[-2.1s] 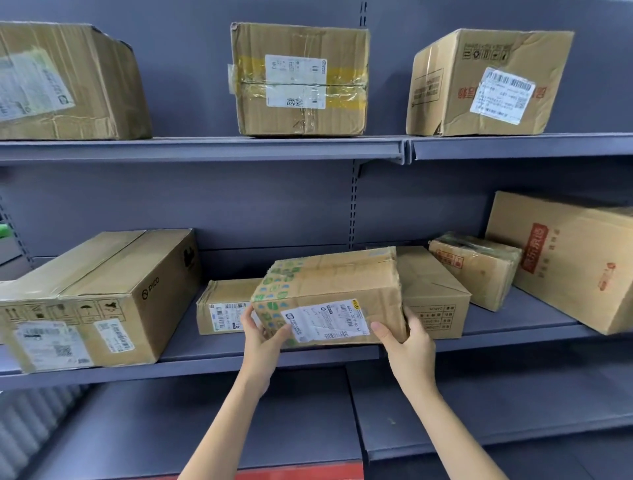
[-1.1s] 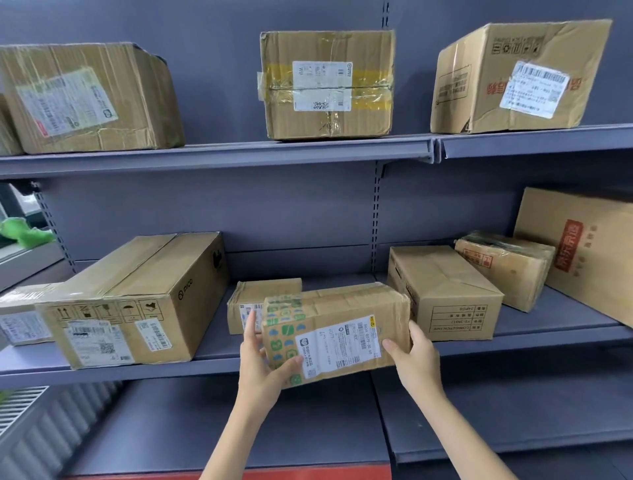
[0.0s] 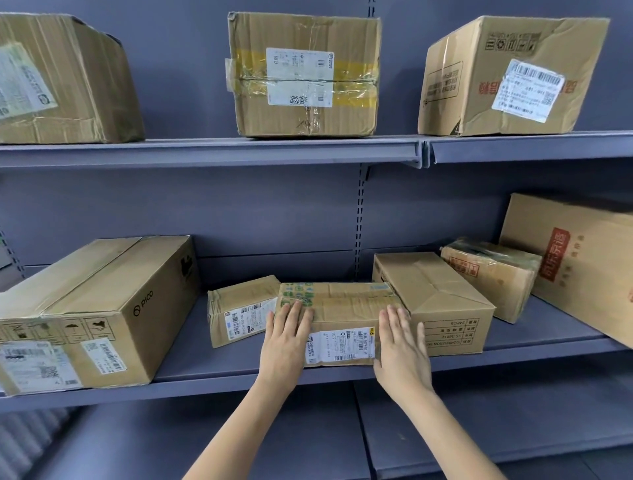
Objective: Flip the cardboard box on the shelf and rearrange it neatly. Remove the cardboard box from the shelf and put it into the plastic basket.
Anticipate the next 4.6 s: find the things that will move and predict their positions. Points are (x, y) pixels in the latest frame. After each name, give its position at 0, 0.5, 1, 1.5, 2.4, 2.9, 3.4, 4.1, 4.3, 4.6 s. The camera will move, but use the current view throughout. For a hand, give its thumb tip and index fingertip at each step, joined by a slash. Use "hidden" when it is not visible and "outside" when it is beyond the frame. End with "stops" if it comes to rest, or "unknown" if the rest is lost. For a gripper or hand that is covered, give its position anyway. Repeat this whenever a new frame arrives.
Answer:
cardboard box with green patterned tape: (338, 322) (351, 318) (352, 316) (343, 313) (329, 312) (331, 308) (323, 312) stops
small flat cardboard box with white label: (243, 310) (243, 310) (244, 307) (236, 308) (235, 311) (221, 312) stops
cardboard box with black print and handwriting: (437, 300) (437, 300) (437, 300) (437, 300) (437, 300) (456, 293) (457, 298) (519, 282) (499, 279) (472, 280)
left hand: (286, 376)/(304, 319) (300, 365)/(316, 315) (274, 329)/(276, 290) (239, 330)/(246, 296) (252, 324)/(247, 291) (351, 334)/(355, 302) (444, 335)/(426, 316) (517, 300)/(475, 255) (483, 276)/(474, 242) (449, 313)/(443, 269)
right hand: (377, 345)/(389, 299) (387, 340)/(402, 298) (391, 338)/(404, 294) (360, 332)/(389, 293) (372, 326)/(373, 286) (437, 322)/(450, 286) (486, 318)/(493, 309) (556, 309)/(564, 271) (532, 294)/(542, 253) (501, 314)/(499, 279)

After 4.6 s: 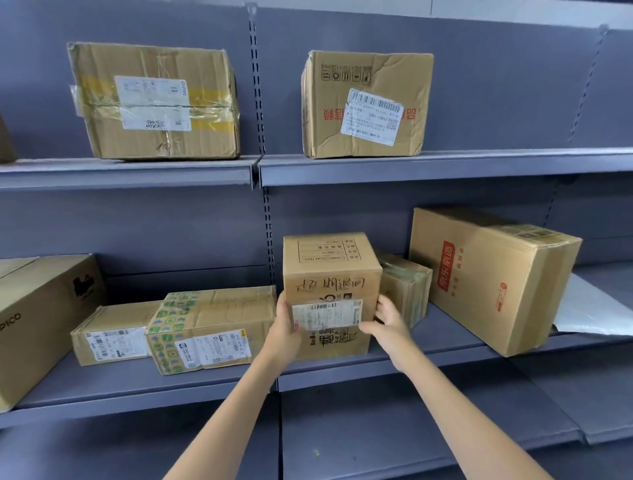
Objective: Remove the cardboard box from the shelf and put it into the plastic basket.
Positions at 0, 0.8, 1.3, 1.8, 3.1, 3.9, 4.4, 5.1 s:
cardboard box with black print and handwriting: (331, 295) (351, 358) (327, 461) outside outside outside outside outside
left hand: (303, 328)/(301, 286) (321, 344)/(314, 307) (295, 448)/(282, 411) outside outside outside outside (315, 388)/(307, 349)
right hand: (358, 327)/(366, 293) (382, 348)/(384, 327) (354, 441)/(355, 424) outside outside outside outside (367, 375)/(369, 359)

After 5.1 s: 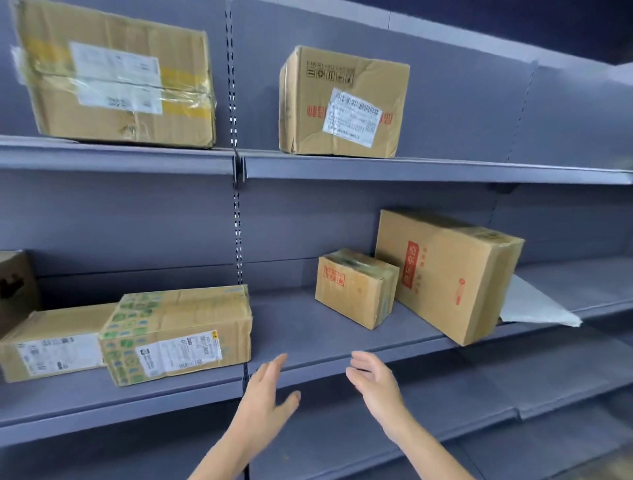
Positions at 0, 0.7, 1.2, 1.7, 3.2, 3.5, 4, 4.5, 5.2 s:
small taped cardboard box with red stamp: (356, 287) (368, 284) (369, 294) (345, 328) (348, 419) outside outside outside outside
left hand: (296, 386)/(286, 347) (374, 298)/(357, 276) (385, 289)/(365, 285) (319, 342)/(292, 328) (286, 396)/(303, 402) outside outside outside outside
right hand: (347, 370)/(348, 354) (394, 290)/(401, 280) (389, 305)/(384, 289) (377, 352)/(369, 324) (389, 386)/(374, 390) (357, 435)/(344, 444) outside outside outside

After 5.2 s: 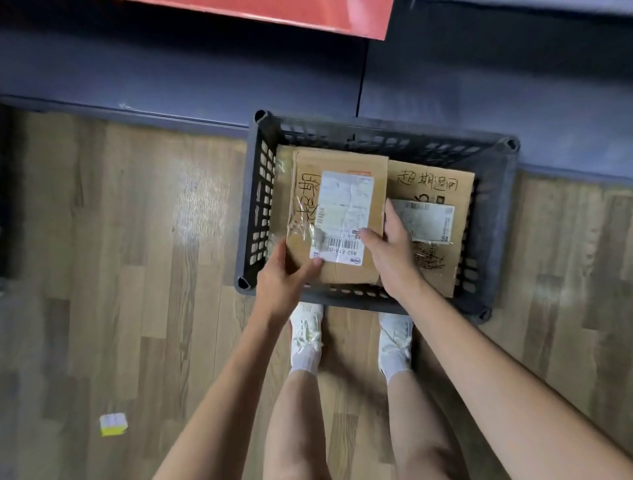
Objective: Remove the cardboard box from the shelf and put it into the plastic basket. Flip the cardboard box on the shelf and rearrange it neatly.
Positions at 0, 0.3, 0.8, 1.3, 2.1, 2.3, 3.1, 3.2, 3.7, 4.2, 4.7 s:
small taped cardboard box with red stamp: (336, 216) (319, 205) (318, 192) (326, 192) hidden hidden hidden hidden hidden hidden hidden
left hand: (324, 258)/(305, 240) (307, 242)/(295, 226) (301, 228)/(290, 211) (322, 221)/(310, 171) unknown
right hand: (359, 235)/(367, 198) (338, 219)/(361, 181) (337, 211)/(360, 181) (384, 224)/(409, 183) unknown

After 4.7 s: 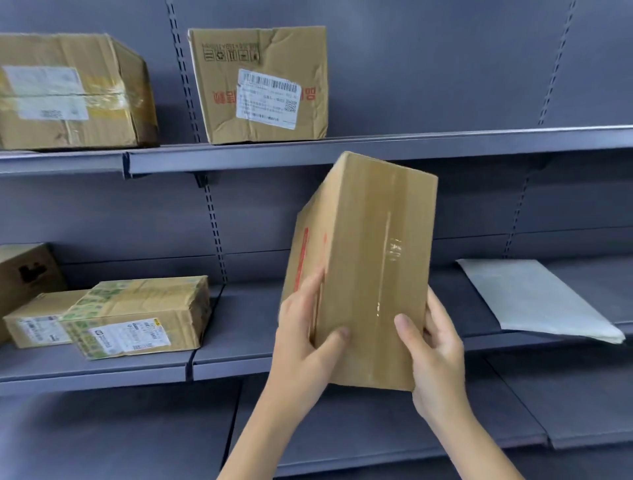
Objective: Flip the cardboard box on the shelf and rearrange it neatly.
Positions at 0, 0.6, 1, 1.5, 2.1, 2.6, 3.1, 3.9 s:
large cardboard box with red logo: (361, 272) (331, 326) (329, 310) (348, 324) (347, 287) (341, 309) (333, 302) (333, 290)
left hand: (346, 332)/(333, 262) (409, 371)/(389, 299) (288, 325)/(235, 295) (283, 361)/(269, 346) (241, 255)/(245, 225) (255, 264)/(241, 248) (262, 315)/(251, 308) (270, 354)/(263, 341)
right hand: (391, 316)/(406, 279) (432, 356)/(418, 349) (394, 369)/(420, 319) (426, 329)/(438, 321) (462, 269)/(470, 251) (422, 259)/(436, 239) (402, 338)/(405, 326) (438, 293)/(454, 270)

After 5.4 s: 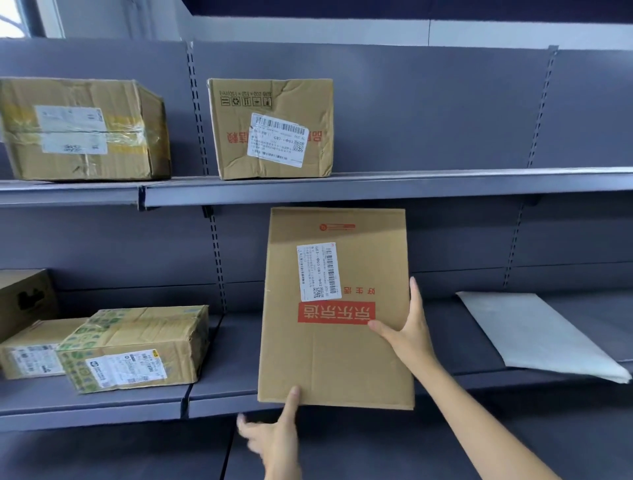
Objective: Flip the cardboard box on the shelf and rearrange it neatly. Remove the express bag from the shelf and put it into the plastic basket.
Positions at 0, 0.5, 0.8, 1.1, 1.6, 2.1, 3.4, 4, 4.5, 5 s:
large cardboard box with red logo: (337, 307) (331, 327) (333, 327) (351, 342) (343, 359) (317, 344) (312, 336) (284, 339) stops
white express bag: (537, 335) (537, 335) (537, 335) (537, 335) (537, 335) (537, 335) (537, 335) (537, 335) (538, 331) (519, 349)
left hand: (303, 389)/(249, 408) (283, 382)/(264, 372) (282, 385)/(264, 377) (319, 428)/(278, 410) (273, 327)/(230, 296) (247, 353)/(221, 328) (281, 340)/(261, 338) (420, 364)/(426, 349) (465, 394)/(472, 371) (453, 397)/(456, 390)
right hand: (367, 323)/(410, 273) (367, 346)/(399, 311) (397, 407)/(395, 383) (369, 394)/(398, 399) (401, 387)/(406, 373) (396, 340)/(395, 324) (362, 335)/(373, 305) (491, 372)/(502, 339) (552, 380)/(548, 336) (567, 389)/(537, 354)

